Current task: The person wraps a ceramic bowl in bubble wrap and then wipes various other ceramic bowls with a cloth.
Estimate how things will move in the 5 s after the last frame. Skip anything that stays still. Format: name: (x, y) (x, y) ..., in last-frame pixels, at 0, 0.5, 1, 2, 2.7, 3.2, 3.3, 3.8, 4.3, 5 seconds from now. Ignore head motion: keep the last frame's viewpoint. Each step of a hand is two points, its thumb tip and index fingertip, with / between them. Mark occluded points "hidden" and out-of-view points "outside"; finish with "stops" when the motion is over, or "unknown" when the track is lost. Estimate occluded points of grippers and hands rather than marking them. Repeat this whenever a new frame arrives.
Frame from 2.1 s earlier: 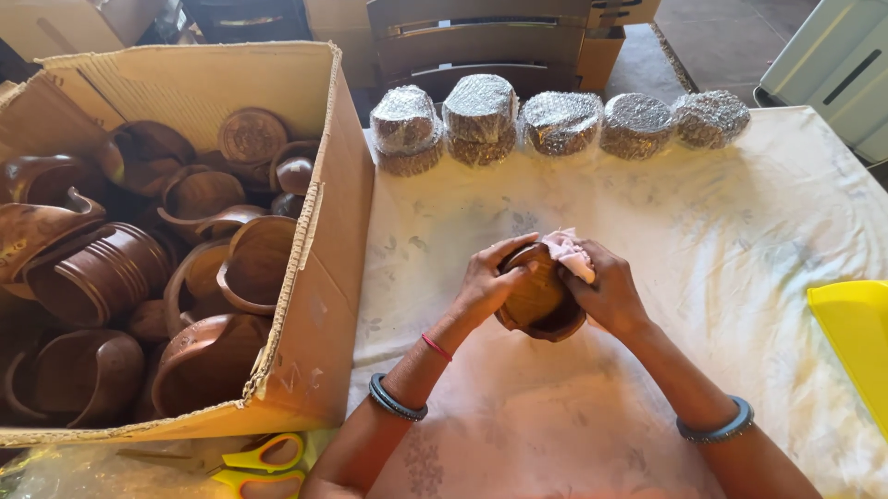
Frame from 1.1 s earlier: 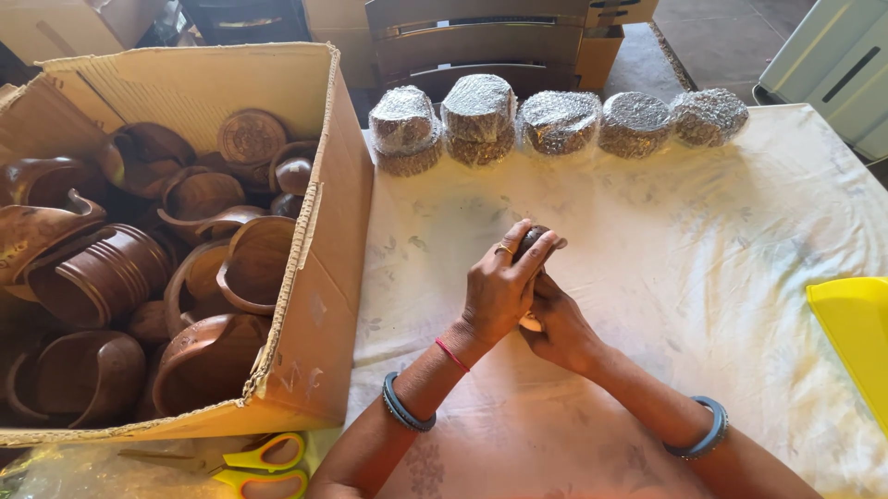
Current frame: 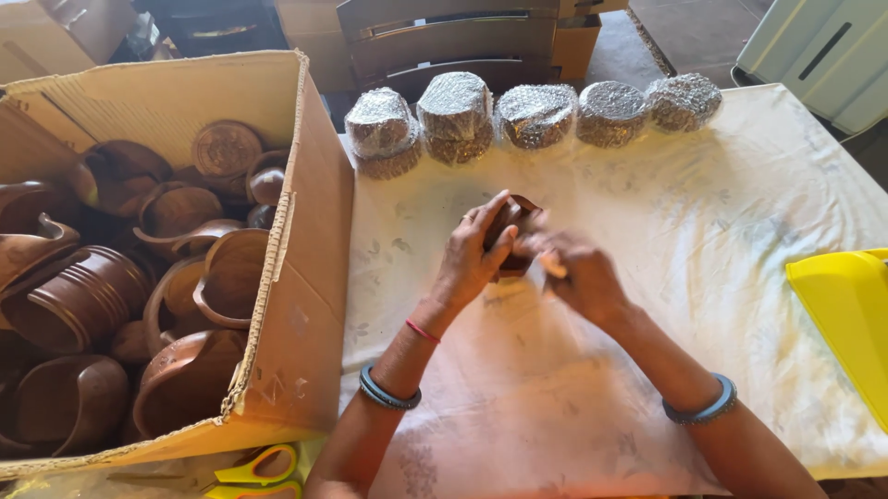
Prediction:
pale pink cloth: (547, 255) (510, 273) (600, 259) (579, 253) (579, 253) (579, 253) (579, 253) (579, 253) (579, 253) (631, 258)
round carved wooden coaster: hidden hidden hidden hidden hidden outside outside hidden hidden (589, 327)
left hand: (515, 228)/(504, 188) (489, 232)/(487, 188) (503, 235)/(495, 207) (463, 362)/(462, 329) (543, 324)/(547, 303) (571, 338)/(579, 316) (566, 341)/(575, 318) (562, 342)/(571, 317) (549, 337)/(557, 313) (554, 278)/(593, 286)
right hand: (548, 275)/(525, 233) (534, 282)/(516, 265) (610, 276)/(601, 255) (621, 294)/(625, 260) outside outside outside outside outside (642, 271)/(650, 242)

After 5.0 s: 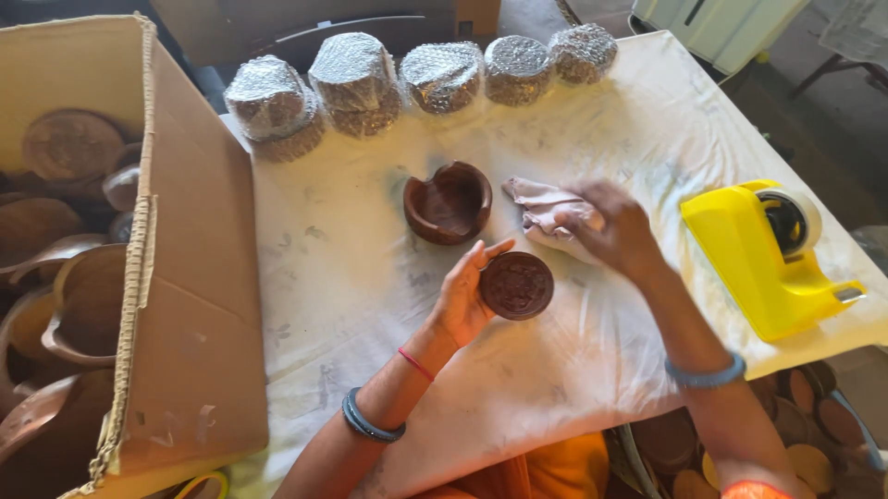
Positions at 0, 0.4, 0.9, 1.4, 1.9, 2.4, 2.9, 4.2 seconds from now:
pale pink cloth: (552, 212) (580, 206) (545, 247) (582, 287) (586, 248) (572, 244) (579, 250) (456, 249)
round carved wooden coaster: (516, 286) (520, 262) (535, 253) (541, 245) (540, 244) (536, 245) (534, 240) (434, 172)
left hand: (479, 244)/(517, 246) (509, 249)/(515, 224) (550, 283)/(520, 201) (546, 280)/(519, 200) (550, 279)/(519, 203) (548, 278)/(517, 204) (544, 278)/(517, 196) (403, 162)/(423, 123)
right hand: (558, 226)/(563, 197) (586, 210)/(581, 193) (551, 269)/(540, 250) (557, 271)/(545, 248) (564, 245)/(554, 224) (555, 244)/(542, 222) (546, 242)/(554, 210) (452, 229)/(451, 189)

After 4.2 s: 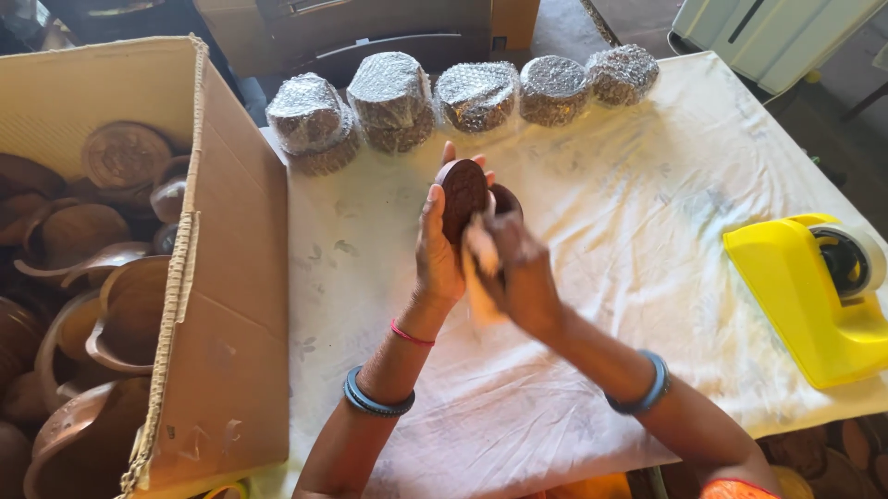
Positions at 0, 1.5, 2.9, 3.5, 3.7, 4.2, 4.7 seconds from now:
pale pink cloth: (481, 270) (548, 251) (470, 244) (501, 217) (559, 233) (513, 247) (531, 219)
round carved wooden coaster: (462, 198) (502, 225) (493, 225) (511, 251) (539, 254) (491, 238) (530, 259)
left hand: (433, 188)/(454, 150) (494, 210)/(490, 197) (452, 215)/(498, 194) (504, 232)/(530, 238) (544, 247)/(547, 258) (467, 207)/(492, 200) (504, 227)/(544, 225)
right hand: (478, 255)/(478, 215) (533, 221)/(540, 220) (487, 270)/(483, 232) (514, 246)/(518, 220) (570, 208)/(558, 220) (496, 266)/(512, 243) (528, 240)/(534, 199)

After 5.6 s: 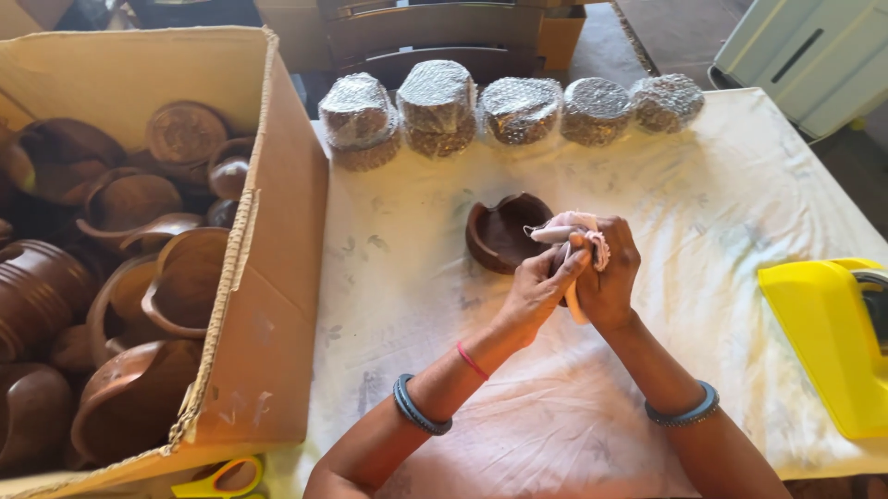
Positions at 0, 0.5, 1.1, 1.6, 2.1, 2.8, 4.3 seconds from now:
pale pink cloth: (576, 247) (554, 302) (566, 285) (556, 261) (556, 288) (601, 250) (657, 268)
round carved wooden coaster: (566, 270) (546, 234) (554, 240) (530, 248) (550, 270) (527, 203) (523, 232)
left hand: (573, 249)/(584, 265) (524, 225)/(534, 206) (527, 219)/(534, 213) (515, 208)/(541, 211) (540, 235)/(578, 239) (535, 197)/(529, 183) (490, 258)/(469, 204)
right hand: (575, 233)/(575, 222) (558, 256)/(544, 267) (565, 253)/(560, 256) (526, 282)/(562, 263) (561, 266)/(565, 230) (626, 207)/(626, 219) (542, 258)/(545, 239)

